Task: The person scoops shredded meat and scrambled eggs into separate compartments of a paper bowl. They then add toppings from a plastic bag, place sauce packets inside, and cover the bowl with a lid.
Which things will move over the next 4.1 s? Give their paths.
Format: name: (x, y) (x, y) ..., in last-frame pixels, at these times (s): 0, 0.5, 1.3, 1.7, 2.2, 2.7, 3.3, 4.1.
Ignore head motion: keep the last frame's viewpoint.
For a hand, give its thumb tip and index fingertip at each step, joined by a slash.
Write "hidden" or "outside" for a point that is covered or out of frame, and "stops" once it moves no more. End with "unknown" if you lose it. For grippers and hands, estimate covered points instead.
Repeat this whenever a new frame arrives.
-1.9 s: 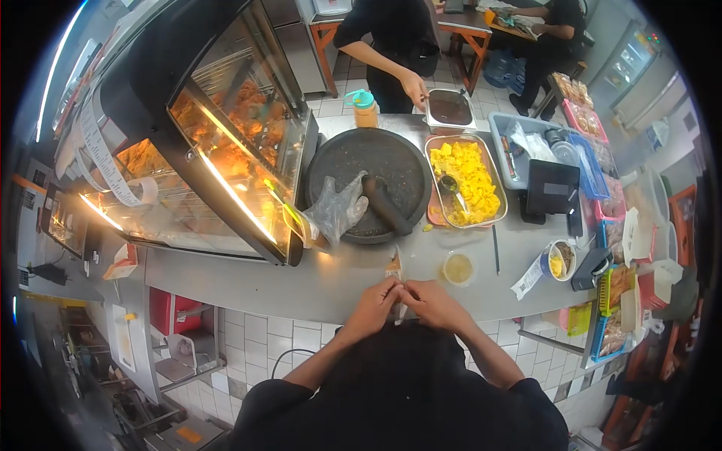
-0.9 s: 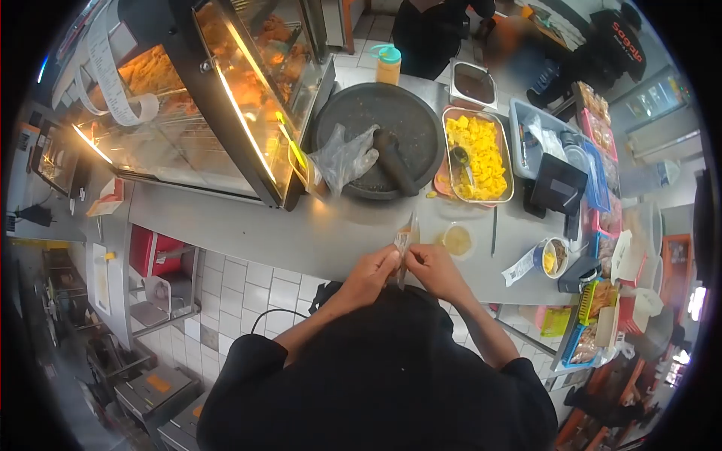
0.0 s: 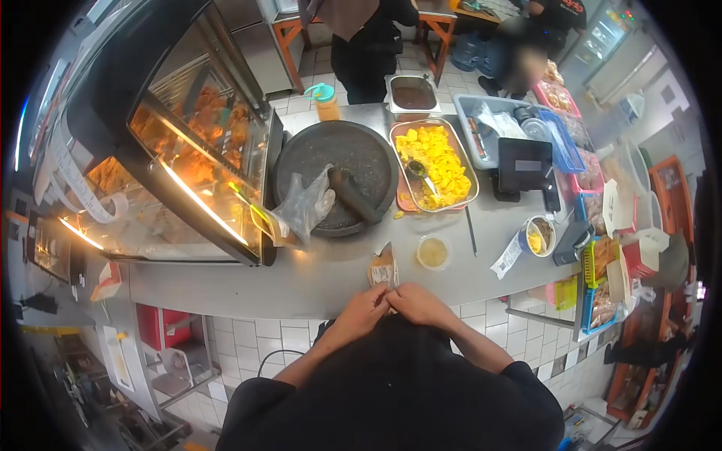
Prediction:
plastic bag of brown toppings: (384, 271) (386, 270) (381, 279) (370, 277) (359, 281) (329, 300) stops
clear plastic glove: (305, 204) (305, 204) (305, 204) (305, 204) (301, 194) (295, 224) (299, 211) (398, 210)
left hand: (390, 296)/(385, 299) (385, 296)/(379, 294) (373, 295)/(366, 297) (355, 278)/(349, 285) (356, 286)/(347, 293) (296, 239)/(300, 248) (334, 256)/(331, 250) (413, 293)/(421, 279)
right hand: (389, 300)/(395, 306) (385, 301)/(386, 299) (389, 303)/(397, 309) (401, 300)/(409, 304) (296, 233)/(300, 222) (310, 253)/(324, 242) (356, 254)/(338, 235) (406, 228)/(387, 183)

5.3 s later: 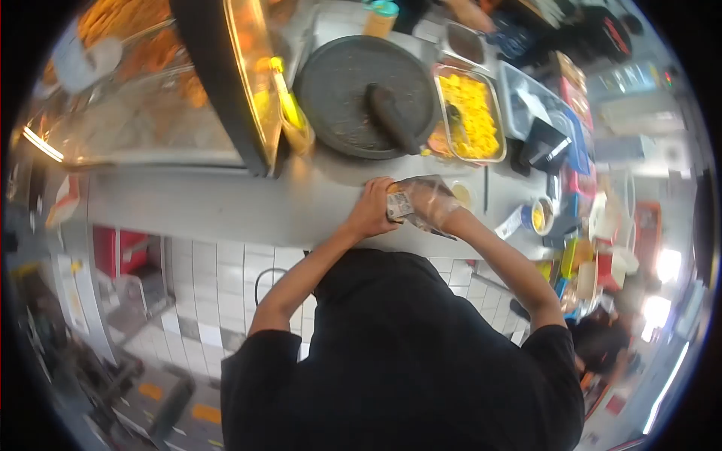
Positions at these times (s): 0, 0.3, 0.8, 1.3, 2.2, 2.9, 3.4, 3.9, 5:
plastic bag of brown toppings: (408, 201) (422, 211) (522, 240) (544, 250) (531, 216) (525, 212) (522, 212) (523, 212) (451, 212)
clear plastic glove: (433, 203) (428, 216) (527, 246) (541, 256) (555, 216) (552, 226) (549, 212) (569, 219) (497, 219)
left hand: (397, 221)/(395, 181) (405, 227)/(405, 191) (498, 256)/(516, 220) (528, 257)/(541, 232) (517, 234)/(525, 206) (516, 232)/(521, 204) (515, 232)/(519, 204) (515, 229)/(520, 202) (469, 231)/(457, 200)
right hand: (412, 209)/(409, 199) (414, 222)/(414, 216) (531, 262)/(530, 249) (548, 257)/(545, 249) (556, 212)/(553, 209) (555, 217)/(552, 217) (555, 206)/(552, 203) (579, 211)/(573, 203) (530, 244)/(519, 230)

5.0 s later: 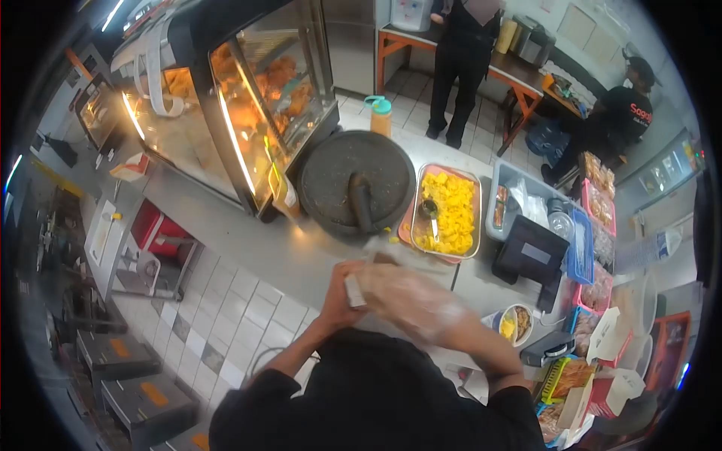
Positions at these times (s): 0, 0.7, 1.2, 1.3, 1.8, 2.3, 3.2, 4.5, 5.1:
plastic bag of brown toppings: (367, 282) (331, 256) (341, 257) stops
clear plastic glove: (411, 300) (371, 257) (396, 245) (385, 243) (378, 226) (327, 197) stops
left hand: (377, 303)/(361, 266) (333, 283)/(315, 233) (320, 213)/(322, 207) (318, 202)/(317, 198) (340, 179)/(343, 183) (299, 162)/(290, 143) (363, 389)/(360, 382) (497, 334)/(500, 310) (502, 332)/(495, 314)
right hand: (385, 307)/(373, 289) (332, 243)/(336, 244) (327, 238)/(330, 214) (339, 242)/(336, 213) (371, 214)/(364, 199) (471, 328)/(469, 333) (527, 336)/(536, 332) (601, 285)/(602, 279) (592, 246)/(594, 244)

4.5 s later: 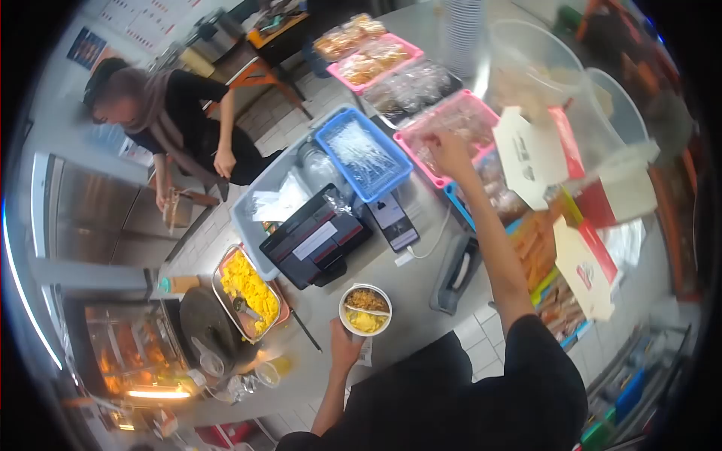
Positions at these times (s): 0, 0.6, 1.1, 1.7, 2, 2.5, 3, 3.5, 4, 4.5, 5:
dark sauce packet: hidden (403, 107) (389, 177) (356, 295) (356, 295) (361, 292) stops
left hand: (369, 333)/(346, 315) (373, 325)/(350, 319) (372, 333)/(350, 322) (353, 334)/(339, 323) (349, 340)/(337, 325) (236, 420)/(226, 387) outside outside (297, 335)/(315, 335) (339, 381)/(328, 393) (337, 364)/(343, 397)
right hand: (431, 144)/(425, 137) (398, 107)/(399, 101) (378, 175)/(379, 163) (392, 302)/(399, 284) (398, 309)/(398, 294) (381, 315)/(365, 297) (387, 307)/(376, 290) (425, 285)/(421, 265) (621, 80)/(617, 73) (580, 91)/(581, 89) (572, 76)/(574, 74)

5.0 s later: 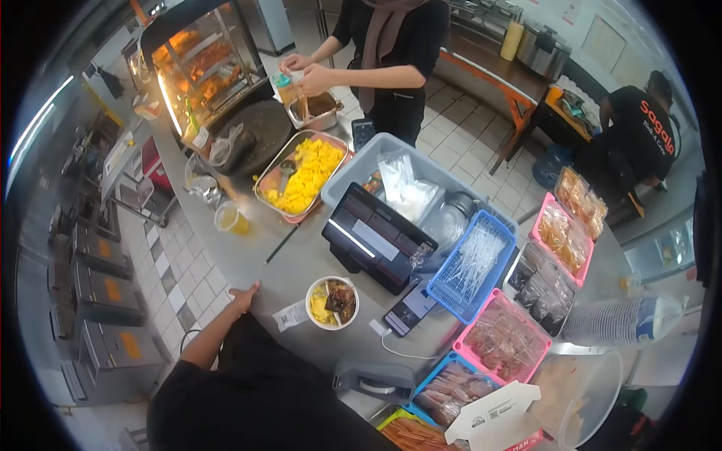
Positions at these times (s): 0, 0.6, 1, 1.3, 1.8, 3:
small packet of green garnish: hidden hidden (364, 382) (330, 299) (327, 305) (327, 305)
left hand: (259, 282)/(228, 291) (260, 299)/(254, 300) (277, 256)/(286, 245) (311, 231)/(331, 227) (448, 212)/(452, 213) (425, 178)/(442, 174)
right hand: (576, 433)/(578, 434) outside (333, 381)/(332, 352) (308, 295)/(329, 282) (291, 336)/(300, 328) (399, 253)/(420, 251)

